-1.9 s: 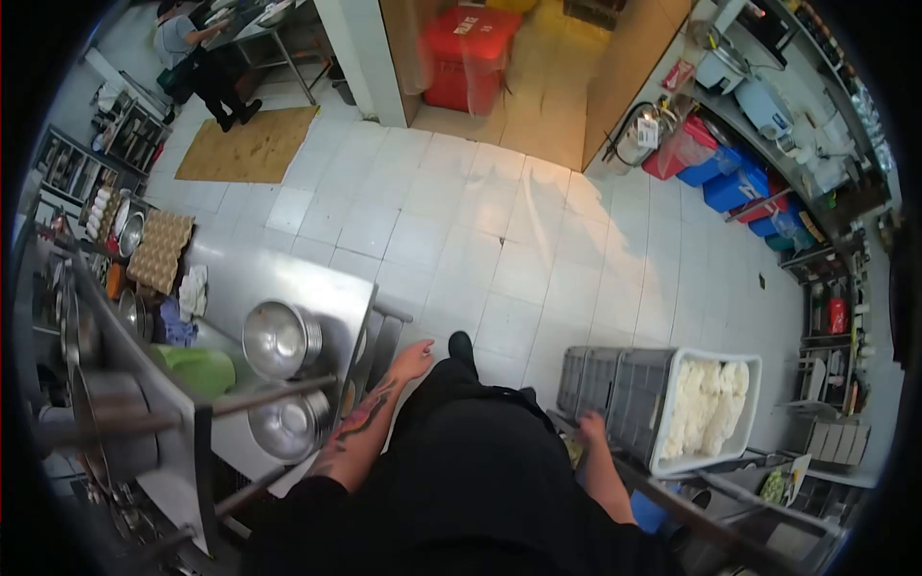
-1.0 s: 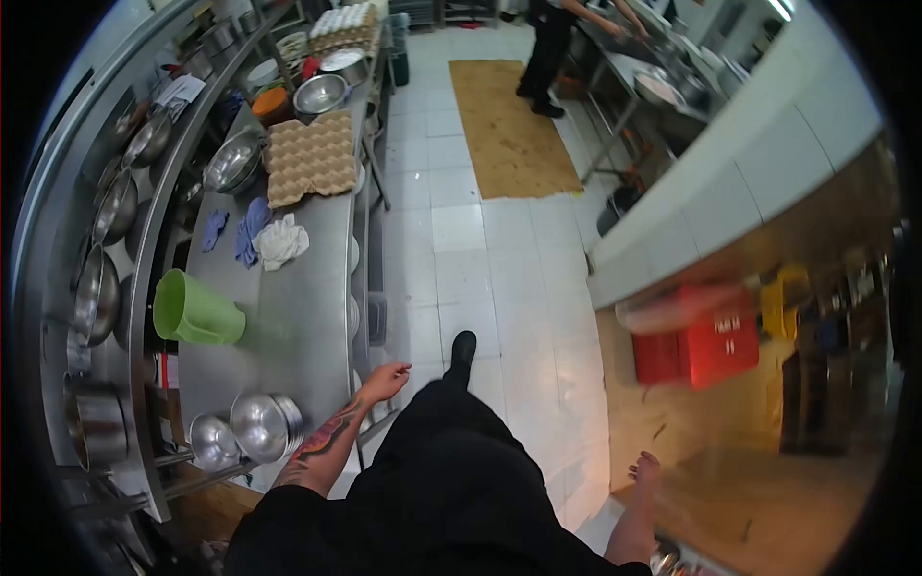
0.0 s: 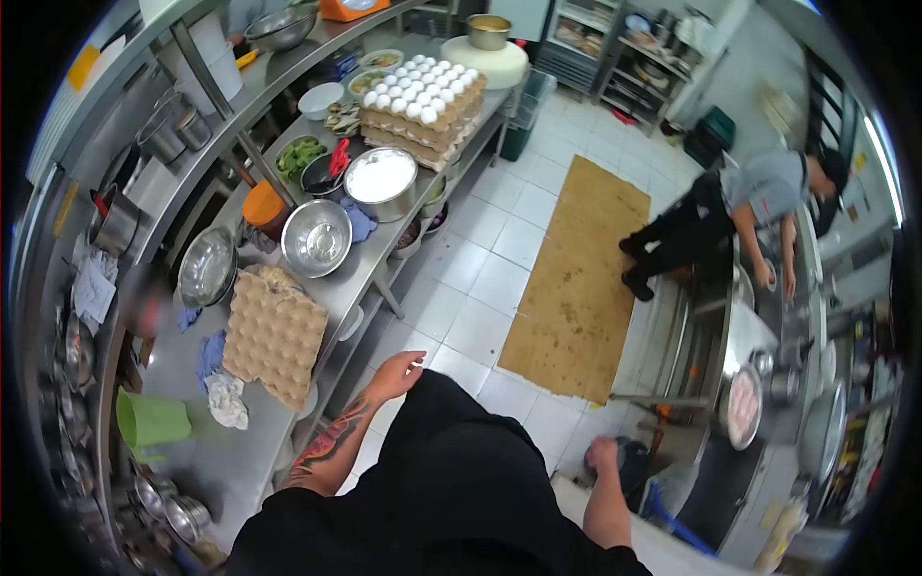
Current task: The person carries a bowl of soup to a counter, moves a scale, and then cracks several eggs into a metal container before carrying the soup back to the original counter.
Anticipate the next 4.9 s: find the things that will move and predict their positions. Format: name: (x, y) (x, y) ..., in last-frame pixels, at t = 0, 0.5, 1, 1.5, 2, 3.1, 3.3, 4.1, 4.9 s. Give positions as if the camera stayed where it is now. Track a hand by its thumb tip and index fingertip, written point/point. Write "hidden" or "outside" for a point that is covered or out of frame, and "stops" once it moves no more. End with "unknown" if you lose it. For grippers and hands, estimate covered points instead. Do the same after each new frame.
white egg: hidden hidden (473, 65) (491, 46) (516, 2) (491, 11) (489, 8) hidden hidden
white egg: hidden hidden (471, 70) (459, 59) (458, 62) (465, 70) (465, 67) (510, 24) (505, 2)
white egg: hidden hidden (442, 93) (442, 93) (442, 93) (442, 93) (449, 92) (500, 44) (497, 58)
left hand: (418, 366)/(423, 350) (464, 163)/(466, 154) (475, 79)/(468, 63) (464, 60)/(450, 55) (458, 57)/(449, 64) (460, 65)/(454, 69) (462, 60)/(455, 67) (509, 22)/(503, 24) (494, 29)/(491, 33)
right hand: (589, 439)/(589, 441) (544, 210)/(541, 207) (485, 67)/(471, 61) (493, 47)/(480, 43) outside (490, 12)/(485, 8) (489, 10)/(484, 5) (521, 10)/(510, 1) outside

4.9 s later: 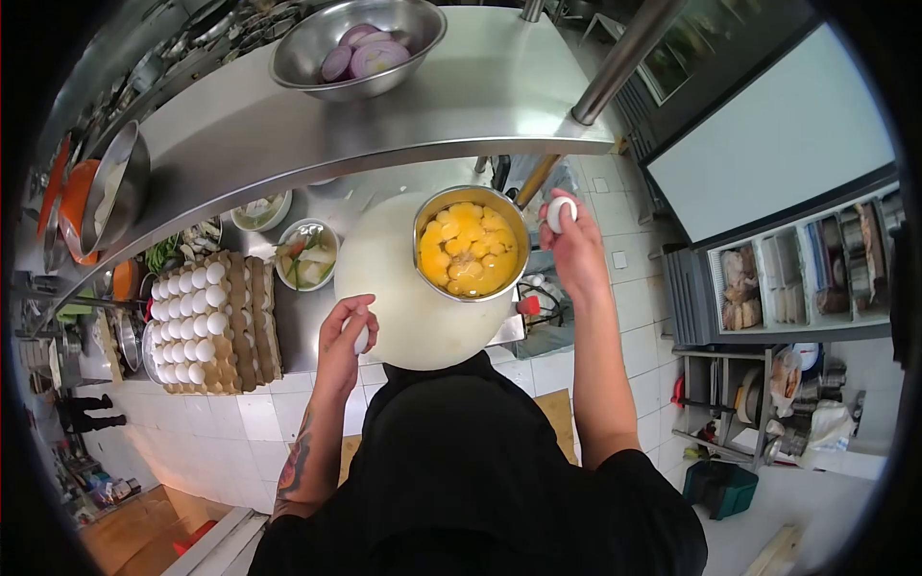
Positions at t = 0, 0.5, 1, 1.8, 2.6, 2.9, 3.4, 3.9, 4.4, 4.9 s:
white egg: (562, 215) (491, 212) hidden hidden hidden hidden hidden hidden hidden hidden
white egg: (359, 338) (357, 349) (450, 293) (567, 210) (501, 205) (498, 201) (489, 207) (596, 247) hidden hidden
left hand: (365, 304)/(375, 297) (344, 318)/(359, 312) (445, 293)/(452, 275) (368, 308)/(385, 300) (326, 337)/(346, 327) (329, 335)/(349, 318) (346, 346)/(361, 323) (329, 340)/(333, 326) (320, 291)/(320, 287) (324, 272)/(326, 279)
right hand: (565, 198)/(554, 188) (482, 215)/(492, 194) (567, 244)/(584, 216) (568, 193)/(557, 184) (473, 212)/(495, 189) (465, 212)/(488, 185) (462, 222)/(475, 190) (595, 255)/(619, 228) (559, 354)/(557, 339) (317, 274)/(319, 272)

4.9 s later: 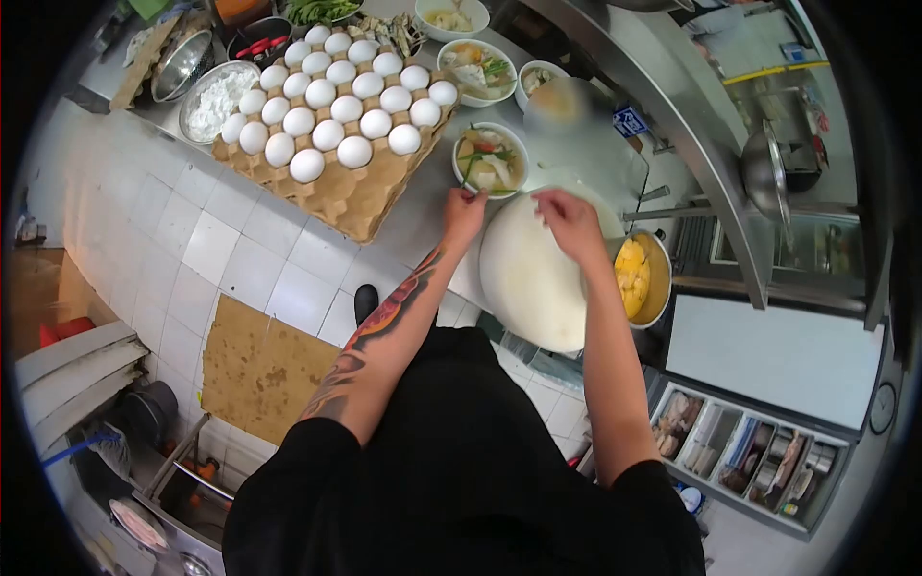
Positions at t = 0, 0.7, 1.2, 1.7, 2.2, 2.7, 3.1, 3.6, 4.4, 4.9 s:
white bowl of soup with green beans and tomato: (490, 160) (490, 163) (496, 169) (448, 273) (198, 391) (54, 316) hidden hidden hidden hidden
left hand: (486, 187)/(472, 191) (470, 182)/(458, 181) (470, 195)/(460, 195) (411, 305)/(403, 300) (200, 410)/(198, 401) (66, 346)/(68, 341) (29, 269)/(32, 266) unknown
right hand: (543, 202)/(537, 198) (516, 146)/(512, 141) (531, 149)/(524, 142) (499, 247)/(493, 238) (244, 358)/(245, 344) (66, 272)/(71, 271) unknown

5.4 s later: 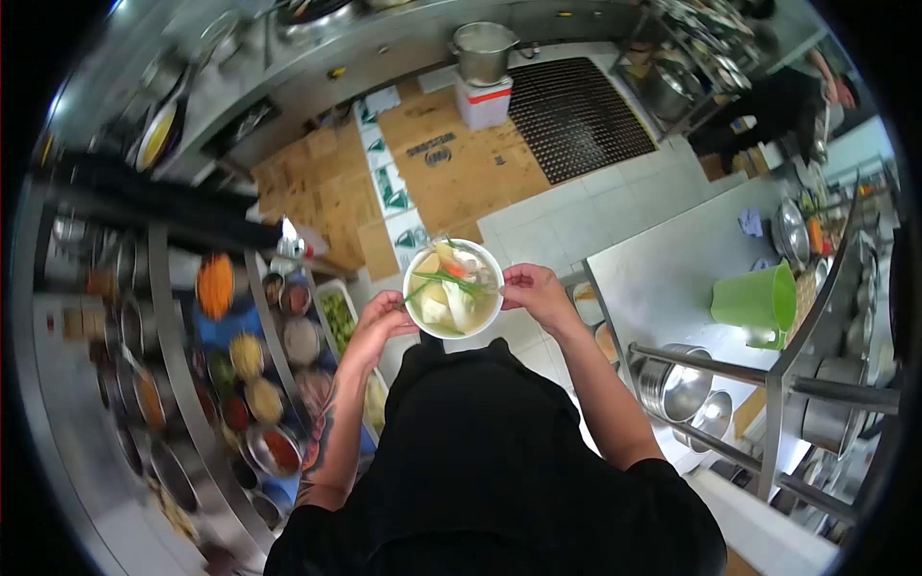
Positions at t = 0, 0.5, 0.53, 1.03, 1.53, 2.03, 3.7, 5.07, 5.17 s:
white bowl of soup with green beans and tomato: (452, 289) (514, 147) (521, 146) (601, 189) (614, 234) (614, 242) hidden hidden hidden
left hand: (405, 308)/(409, 299) (483, 131)/(485, 131) (493, 128)/(495, 128) (593, 163)/(595, 163) (615, 211)/(619, 213) (619, 221)/(620, 224) unknown
right hand: (501, 285)/(499, 279) (545, 171)/(548, 168) (550, 171)/(553, 169) (602, 213)/(605, 217) (604, 252)/(606, 256) (604, 260)/(605, 264) unknown

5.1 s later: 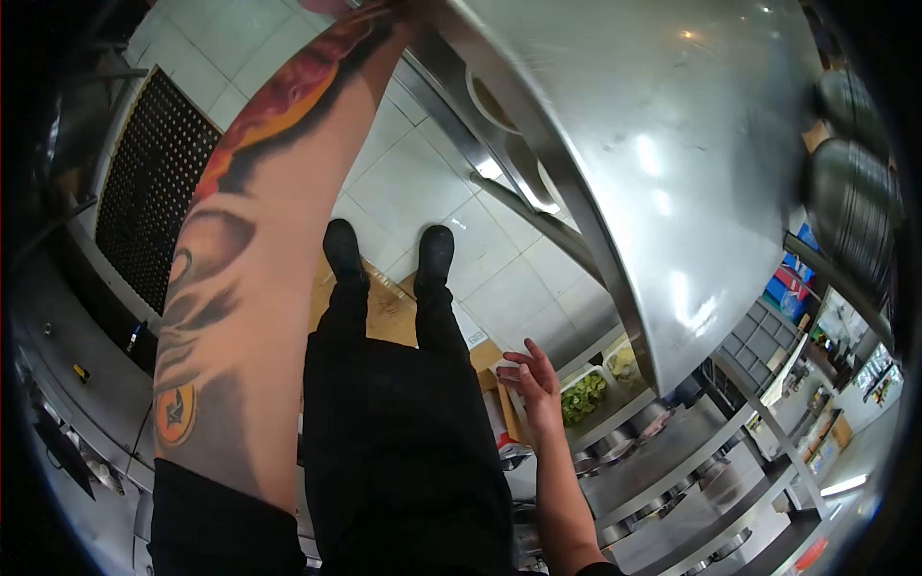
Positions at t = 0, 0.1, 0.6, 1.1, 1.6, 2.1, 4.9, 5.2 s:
green bean: hidden hidden hidden (431, 365) (822, 419) hidden hidden hidden
left hand: outside outside (214, 325)/(209, 320) (421, 374)/(402, 363) (827, 421)/(823, 417) unknown
right hand: (523, 361)/(526, 338) (528, 370)/(531, 348) (569, 432)/(573, 420) (551, 453)/(552, 444) (739, 416)/(738, 402) (720, 351)/(712, 350) unknown

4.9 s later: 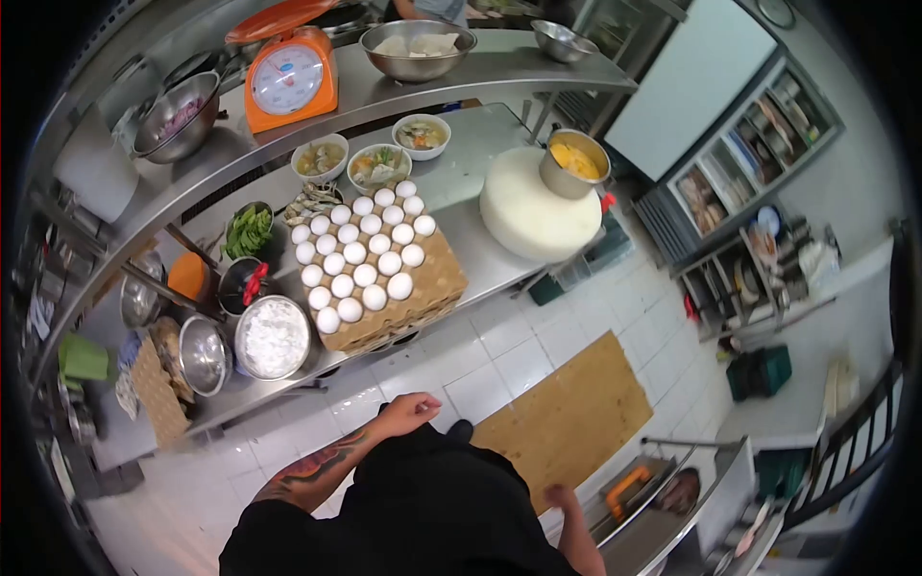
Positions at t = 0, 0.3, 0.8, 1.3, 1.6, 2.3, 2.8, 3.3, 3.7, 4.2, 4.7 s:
white bowl of soup with fish and leafy greens: (380, 168) (380, 168) (380, 168) (380, 168) (380, 168) (396, 174) (410, 175) (405, 179) (406, 178) (413, 178) (430, 190)
left hand: (437, 407)/(439, 399) (464, 378)/(465, 371) (537, 280)/(532, 273) (529, 334)/(520, 334) (531, 318)/(522, 316) (520, 309)/(511, 306) (523, 301)/(515, 299) (428, 201)/(415, 208) (414, 198)/(409, 208) (430, 191)/(420, 204) (451, 201)/(444, 217)
right hand: (546, 484)/(546, 489) (541, 272)/(541, 276) (425, 168)/(426, 172) (401, 164)/(404, 166) (400, 163)/(404, 164) (416, 170)/(420, 168) (437, 168)/(427, 157) (427, 159)/(421, 158) (427, 161)/(421, 160) (429, 164)/(424, 159) (428, 165)/(416, 164)

